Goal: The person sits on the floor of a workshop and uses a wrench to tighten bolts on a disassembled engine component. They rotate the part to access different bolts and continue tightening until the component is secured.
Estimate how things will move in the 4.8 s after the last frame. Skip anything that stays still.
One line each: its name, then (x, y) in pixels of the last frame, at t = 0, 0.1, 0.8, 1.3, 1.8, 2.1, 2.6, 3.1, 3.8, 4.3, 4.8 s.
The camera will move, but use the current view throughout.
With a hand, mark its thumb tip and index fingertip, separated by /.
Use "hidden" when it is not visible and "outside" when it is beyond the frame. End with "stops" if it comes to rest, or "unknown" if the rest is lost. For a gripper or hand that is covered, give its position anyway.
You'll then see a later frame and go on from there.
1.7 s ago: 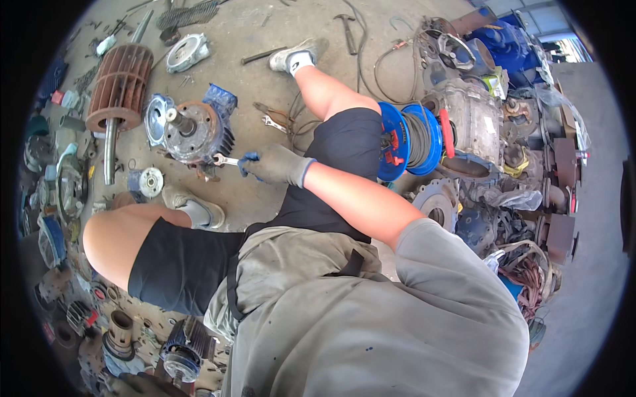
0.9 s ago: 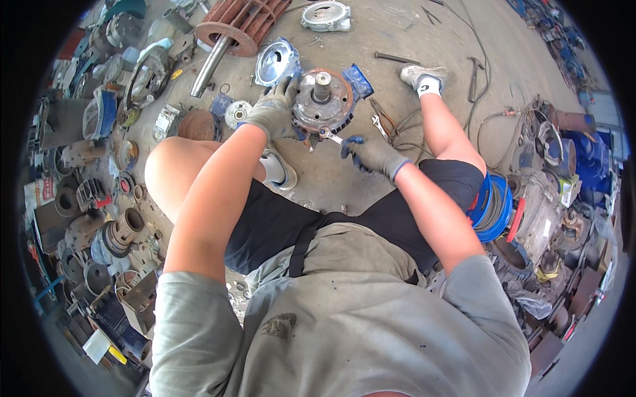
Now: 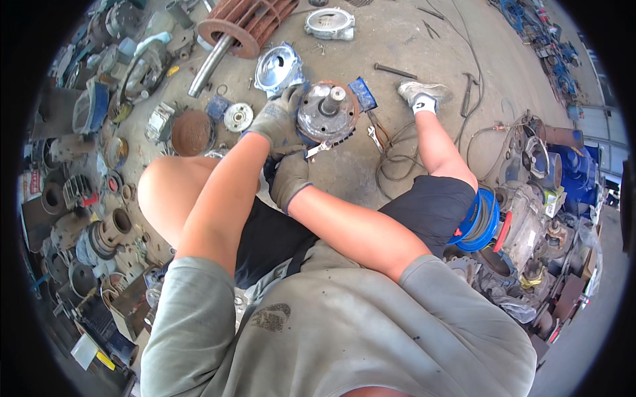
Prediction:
silver combination wrench: (310, 154) (306, 157) (365, 144) (367, 133) (366, 125) (364, 135) (353, 150) (368, 140) (368, 139) (365, 146) (351, 156)
left hand: (308, 141)/(302, 83) (307, 142)/(302, 83) (335, 142)/(289, 93) (341, 139)/(289, 98) (336, 142)/(288, 99) (333, 143)/(289, 101) (333, 141)/(287, 98) (340, 139)/(290, 98) (338, 139)/(296, 97) (338, 140)/(294, 98) (335, 145)/(294, 100)
right hand: (289, 170)/(291, 167) (290, 159)/(276, 158) (364, 142)/(364, 161) (364, 131)/(368, 148) (360, 126)/(369, 135) (361, 134)/(368, 146) (351, 148)/(346, 160) (365, 137)/(369, 154) (357, 135)/(365, 156) (357, 137)/(360, 156) (350, 145)/(346, 158)

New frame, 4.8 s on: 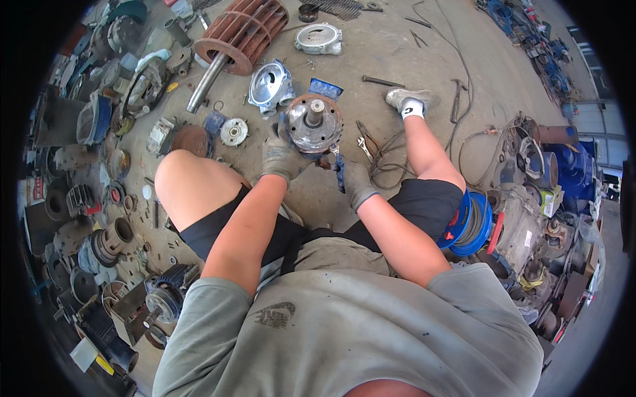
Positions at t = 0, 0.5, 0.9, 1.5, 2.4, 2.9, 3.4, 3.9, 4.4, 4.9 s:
silver combination wrench: (339, 166) (387, 146) (351, 166) (328, 168) (352, 145) (329, 159) (337, 160) (358, 140) (345, 160) (347, 157)
left hand: (323, 155)/(283, 114) (336, 144)/(300, 131) (312, 166)/(284, 131) (287, 144)/(299, 93) (310, 155)/(281, 111) (310, 153)/(293, 113) unknown
right hand: (338, 155)/(335, 168) (387, 138)/(374, 151) (345, 163)/(339, 176) (322, 159)/(327, 172) (348, 142)/(356, 155) (323, 157)/(316, 163) (332, 159)/(324, 169) (349, 138)/(365, 150) (346, 149)/(343, 165) (344, 153)/(346, 166)

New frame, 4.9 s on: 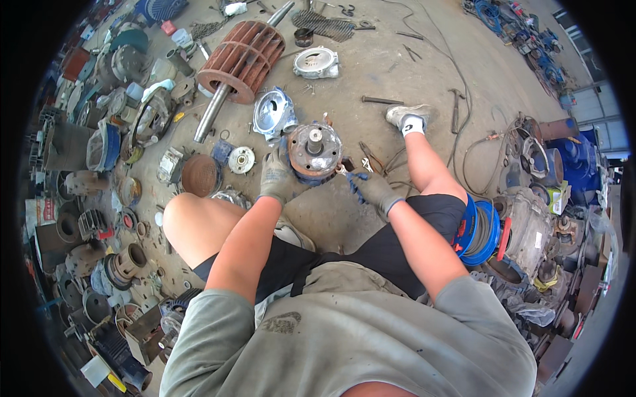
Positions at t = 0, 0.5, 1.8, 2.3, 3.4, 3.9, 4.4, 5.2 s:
silver combination wrench: (352, 179) (360, 166) (355, 184) (354, 191) (355, 179) (356, 181) (343, 195) (341, 192)
right hand: (348, 175)/(352, 188) (353, 170)/(366, 182) (352, 176)/(350, 199) (345, 170)/(346, 196) (344, 172)/(353, 193) (344, 175)/(353, 194) (339, 175)/(332, 197) (342, 175)/(339, 199)

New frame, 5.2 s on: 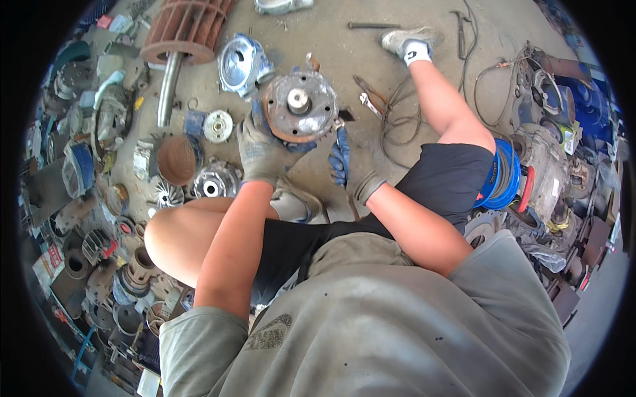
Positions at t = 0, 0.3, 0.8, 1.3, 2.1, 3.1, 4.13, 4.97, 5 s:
silver combination wrench: (342, 147) (381, 121) (364, 135) (358, 116) (359, 127) (349, 142) (358, 117) (382, 93) (393, 81)
left hand: (313, 143)/(267, 97) (327, 130)/(271, 100) (335, 136)/(294, 119) (302, 135)/(268, 81) (301, 141)/(265, 85) (311, 143)/(271, 95) (315, 140)/(270, 92) (316, 137)/(269, 94) (319, 135)/(269, 97)
right hand: (340, 126)/(341, 156) (376, 118)/(367, 141) (361, 131)/(352, 142) (347, 125)/(356, 142) (352, 126)/(361, 139) (349, 133)/(349, 156) (355, 125)/(377, 129) (370, 100)/(384, 108) (378, 93)/(386, 104)

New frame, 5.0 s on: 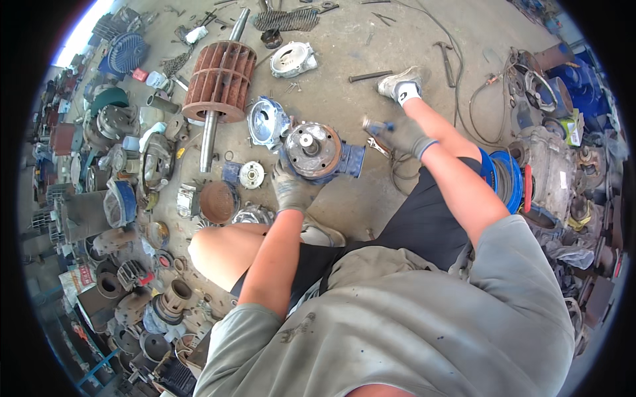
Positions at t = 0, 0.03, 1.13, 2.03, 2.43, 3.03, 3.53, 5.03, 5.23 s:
silver combination wrench: (378, 132) (383, 121) hidden hidden hidden hidden (380, 181) stops
left hand: (331, 176)/(289, 144) (333, 174)/(290, 146) (327, 177)/(281, 149) (330, 178)/(284, 151) (332, 178)/(288, 157) (310, 178)/(284, 153) (315, 192)/(337, 179) (260, 96)/(254, 99) (258, 98)/(251, 100)
right hand: (368, 139)/(383, 145) (373, 132)/(383, 141) (352, 160)/(360, 172) (353, 170)/(356, 191) (351, 175)/(349, 192) (359, 169)/(386, 160) (324, 246)/(322, 189) (317, 138)/(325, 131) (324, 131)/(320, 127)

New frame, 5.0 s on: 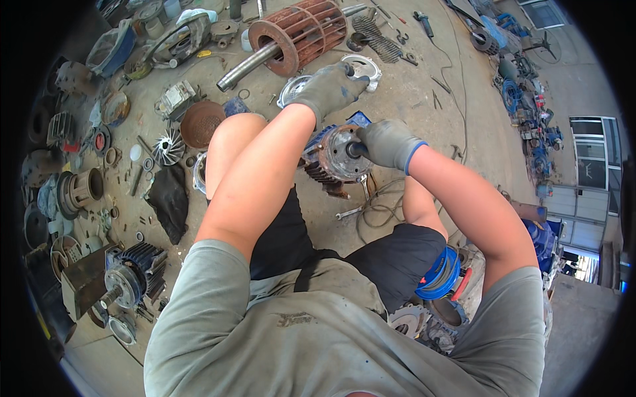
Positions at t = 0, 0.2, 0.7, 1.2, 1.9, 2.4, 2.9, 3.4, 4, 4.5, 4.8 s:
blue electric motor with rusty flange and shaft: (338, 155) (338, 154) (337, 159) (333, 148) (333, 148) (333, 148) (334, 159) (329, 159) (321, 196) (317, 200) (321, 204)
left hand: (364, 82)/(346, 76) (360, 81)/(343, 75) (366, 103)/(350, 93) (388, 155)/(392, 124) (367, 137)/(399, 142) (342, 100)/(343, 113) (352, 149)/(363, 176) (354, 148)/(360, 161) (345, 226)/(347, 232) (338, 241)/(335, 249) (346, 240)/(342, 249)
right hand: (365, 148)/(371, 148) (370, 147)/(364, 141) (356, 150)/(351, 141) (366, 138)/(391, 122) (378, 154)/(385, 126) (430, 136)/(443, 128) (376, 110)/(377, 112) (349, 118)/(352, 123) (336, 165)/(350, 152) (350, 145)/(345, 152) (325, 160)/(328, 158)

